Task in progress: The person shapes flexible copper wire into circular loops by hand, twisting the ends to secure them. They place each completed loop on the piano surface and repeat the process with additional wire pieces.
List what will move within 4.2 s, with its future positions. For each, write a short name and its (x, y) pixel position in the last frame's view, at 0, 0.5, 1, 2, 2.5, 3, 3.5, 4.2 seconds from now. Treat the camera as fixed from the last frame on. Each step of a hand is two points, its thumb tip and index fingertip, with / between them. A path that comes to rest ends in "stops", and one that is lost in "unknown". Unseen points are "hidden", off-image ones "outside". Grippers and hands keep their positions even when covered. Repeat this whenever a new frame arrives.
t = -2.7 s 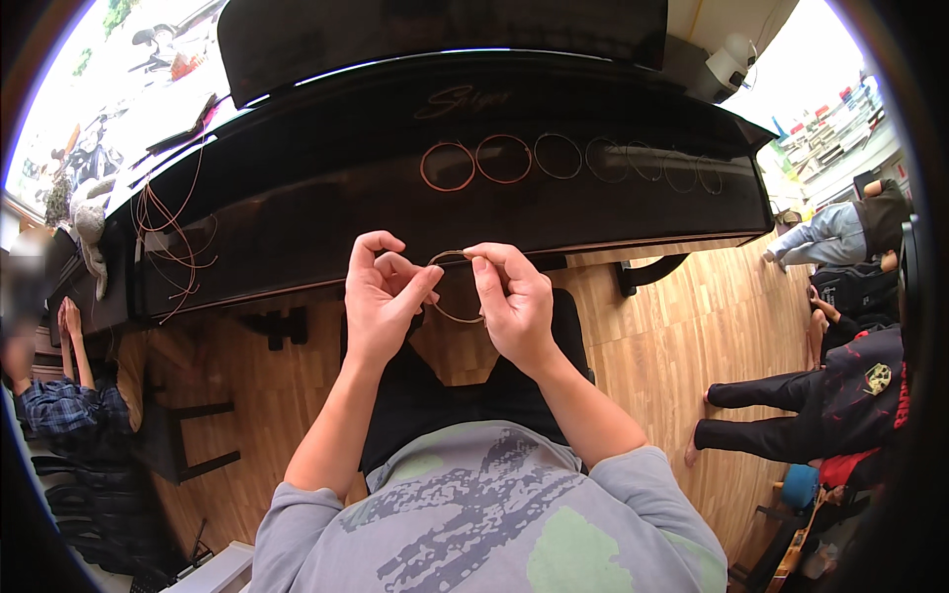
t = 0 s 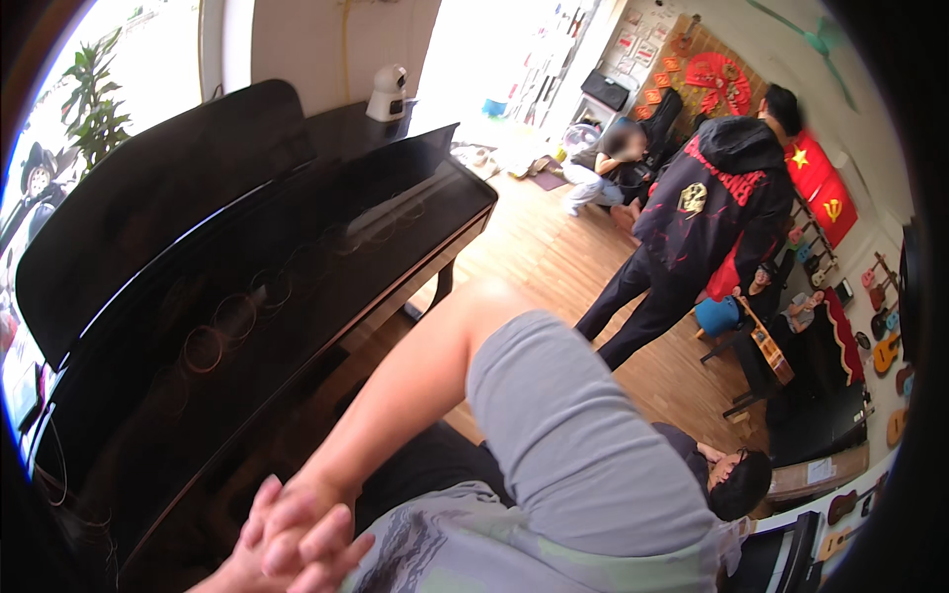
long copper wire: hidden hidden hidden (66, 434) (93, 472) (121, 481) (225, 543) (311, 561)
left hand: (238, 528)/(262, 557) (111, 328)/(126, 298) (117, 301)/(146, 266) (63, 466)/(62, 450) (95, 461)/(96, 442) (134, 479)/(132, 465) (210, 509)/(201, 497) (231, 579)/(267, 581)
right hand: (208, 482)/(152, 490) (119, 312)/(91, 332) (122, 320)/(95, 329) (304, 504)/(308, 498) (310, 510)/(313, 505) (271, 502)/(274, 497) (161, 463)/(169, 489) (342, 489)/(347, 483)

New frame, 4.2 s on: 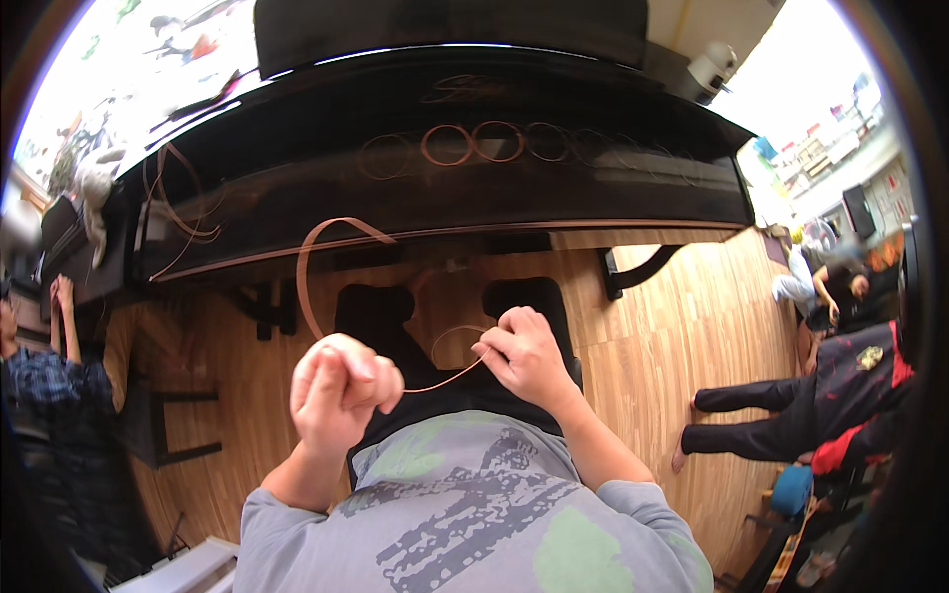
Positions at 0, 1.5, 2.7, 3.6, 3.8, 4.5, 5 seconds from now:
long copper wire: (408, 390) (533, 246) (463, 325) (493, 329) (493, 337) (483, 319) (471, 294)
left hand: (318, 350)/(359, 378) (427, 289)/(433, 263) (452, 310)/(463, 321) (476, 320)/(480, 333) (479, 333)/(478, 343) (447, 313)/(449, 322) (439, 301)/(442, 280)
right hand: (484, 348)/(492, 346) (569, 335)/(558, 316) (593, 281)/(578, 278) (529, 302)/(517, 300) (494, 327)/(500, 296) (599, 251)/(584, 251) (601, 300)/(580, 303)

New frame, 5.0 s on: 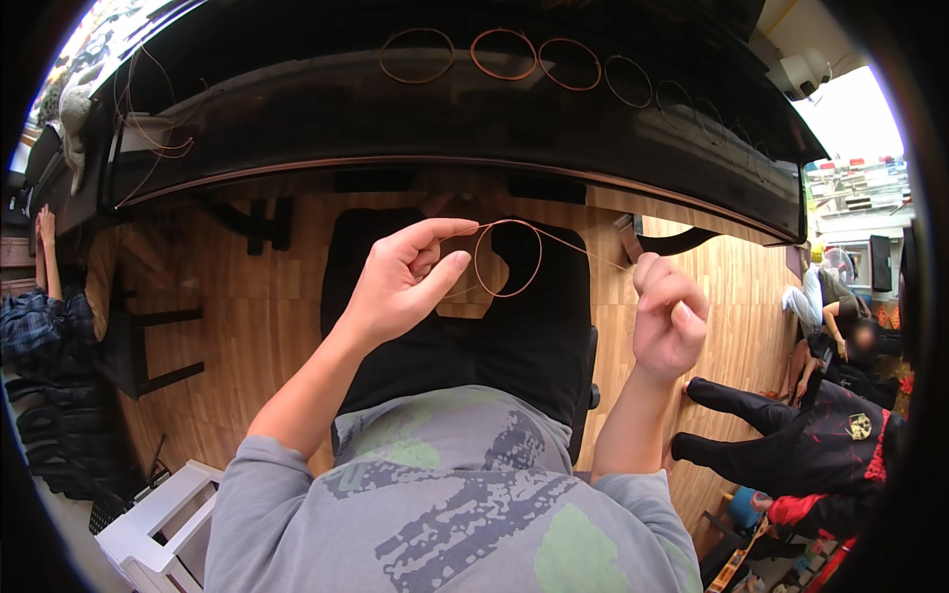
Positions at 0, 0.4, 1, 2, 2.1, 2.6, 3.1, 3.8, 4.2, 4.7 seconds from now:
long copper wire: (509, 258) (500, 265) (486, 267) (553, 253) (546, 250) (511, 252) (504, 236) (493, 256) (492, 247) (513, 258)
left hand: (461, 257)/(469, 229) (460, 239)/(466, 232) (448, 220)/(465, 231) (423, 233)/(433, 213) (429, 234)/(438, 209) (491, 214)/(503, 237) (464, 202)/(485, 228) (469, 212)/(474, 252) (465, 202)/(464, 241) (476, 159)/(488, 206)
right hand: (675, 309)/(646, 303) (610, 294)/(605, 262) (525, 257)/(516, 264) (581, 217)/(567, 232) (576, 216)/(560, 231) (563, 224)/(541, 225) (571, 257)/(563, 226) (521, 248)/(499, 254) (504, 252)/(483, 268) (524, 216)/(501, 240)

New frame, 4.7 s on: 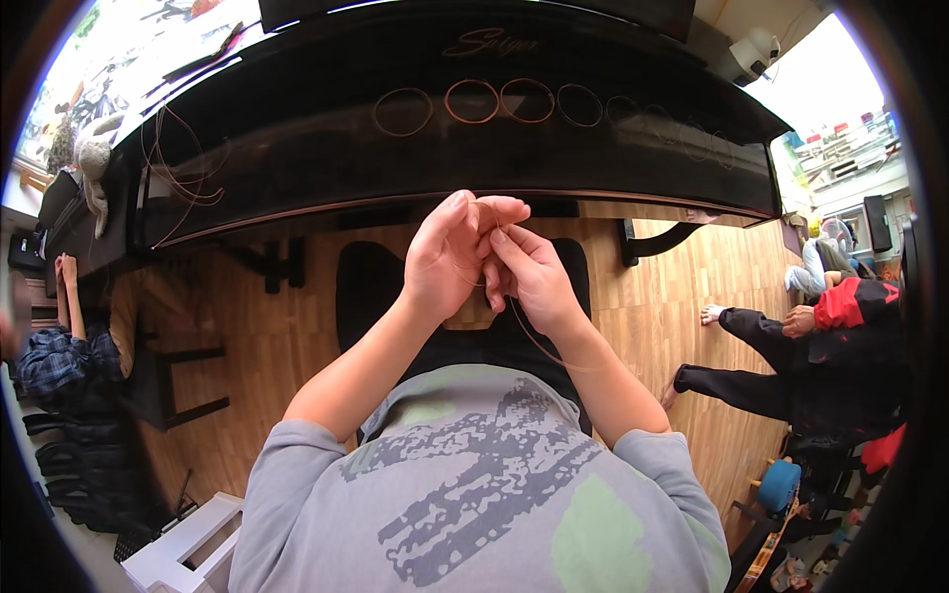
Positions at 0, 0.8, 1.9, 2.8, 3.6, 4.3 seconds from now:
long copper wire: (492, 264) (470, 229) (445, 213) (472, 243) (491, 214) (489, 217)
left hand: (455, 195)/(468, 228) (419, 176)/(433, 214) (445, 185)/(459, 206) (506, 260)/(505, 185) (474, 181)/(481, 202) (463, 174)/(465, 199)
right hand: (499, 232)/(484, 253) (508, 230)/(500, 238) (486, 220)/(484, 204) (502, 227)/(487, 235) (514, 183)/(498, 188) (509, 185)/(493, 189)

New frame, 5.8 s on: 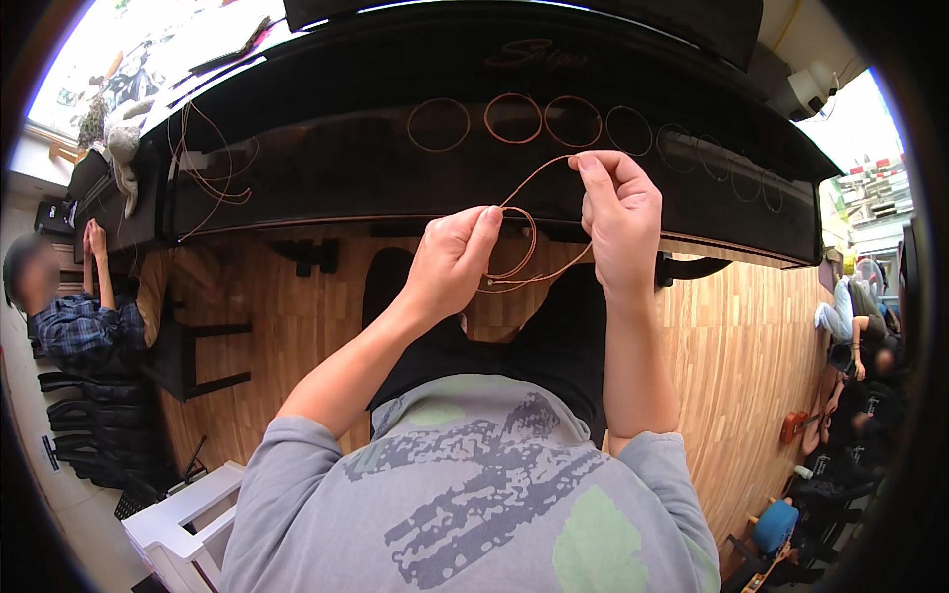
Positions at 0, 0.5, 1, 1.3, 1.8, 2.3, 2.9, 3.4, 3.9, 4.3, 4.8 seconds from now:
long copper wire: (512, 242) (512, 236) (510, 216) (505, 226) (500, 217) (479, 212) (488, 214) (467, 199) (503, 213) (496, 211) (466, 193)
left hand: (495, 209)/(482, 249) (493, 205)/(482, 239) (470, 182)/(479, 228) (467, 181)/(473, 233) (463, 183)/(471, 231) (456, 184)/(456, 227) (459, 198)/(445, 228) (431, 175)/(440, 215) (464, 179)/(471, 228) (455, 171)/(459, 221) (422, 166)/(433, 210)
right hand: (589, 157)/(577, 165) (573, 160)/(573, 160) (556, 180)/(544, 198) (517, 214)/(503, 224) (541, 224)/(540, 211) (615, 260)/(576, 267) (533, 241)/(557, 212) (587, 257)/(575, 276) (515, 229)/(527, 228) (529, 240)/(522, 212) (634, 197)/(619, 207)

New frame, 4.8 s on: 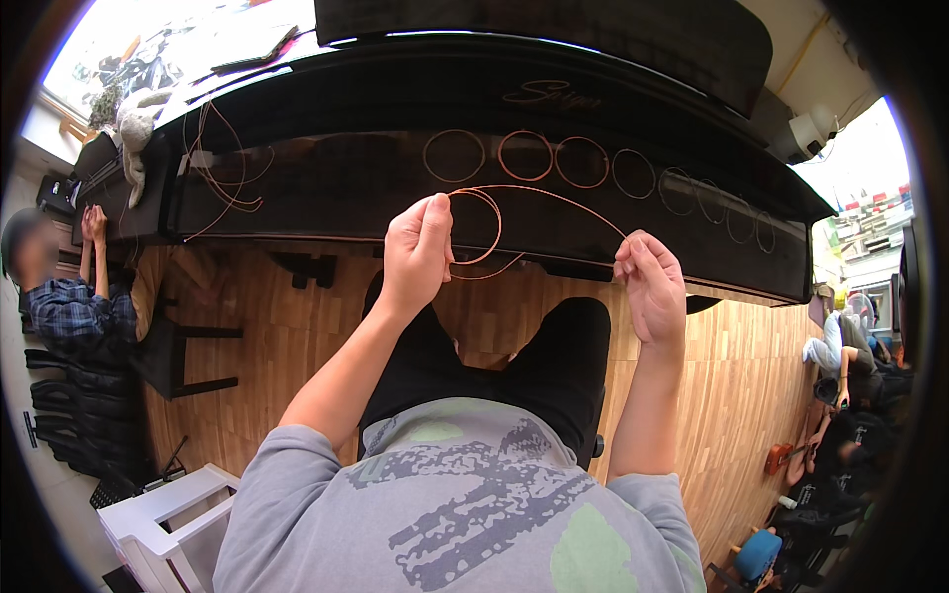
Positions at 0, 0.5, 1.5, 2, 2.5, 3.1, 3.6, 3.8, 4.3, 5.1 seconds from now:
long copper wire: (477, 225) (508, 240) (511, 231) (522, 256) (513, 278) (533, 285) (544, 277) (537, 296) (539, 290) (525, 311)
left hand: (438, 196)/(444, 239) (476, 218)/(481, 257) (478, 217)/(488, 237) (468, 227)/(474, 247) (404, 264)/(425, 273) (432, 325)/(455, 336) (415, 302)/(443, 306) (449, 306)/(458, 293) (443, 324)/(446, 311) (513, 286)/(531, 260)
right hand: (634, 238)/(619, 247) (534, 251)/(537, 246) (550, 240)/(547, 238) (563, 240)/(558, 230) (553, 275)/(538, 261) (576, 264)/(544, 255) (591, 239)/(561, 220) (580, 253)/(550, 250) (571, 245)/(557, 250) (564, 238)/(529, 266)

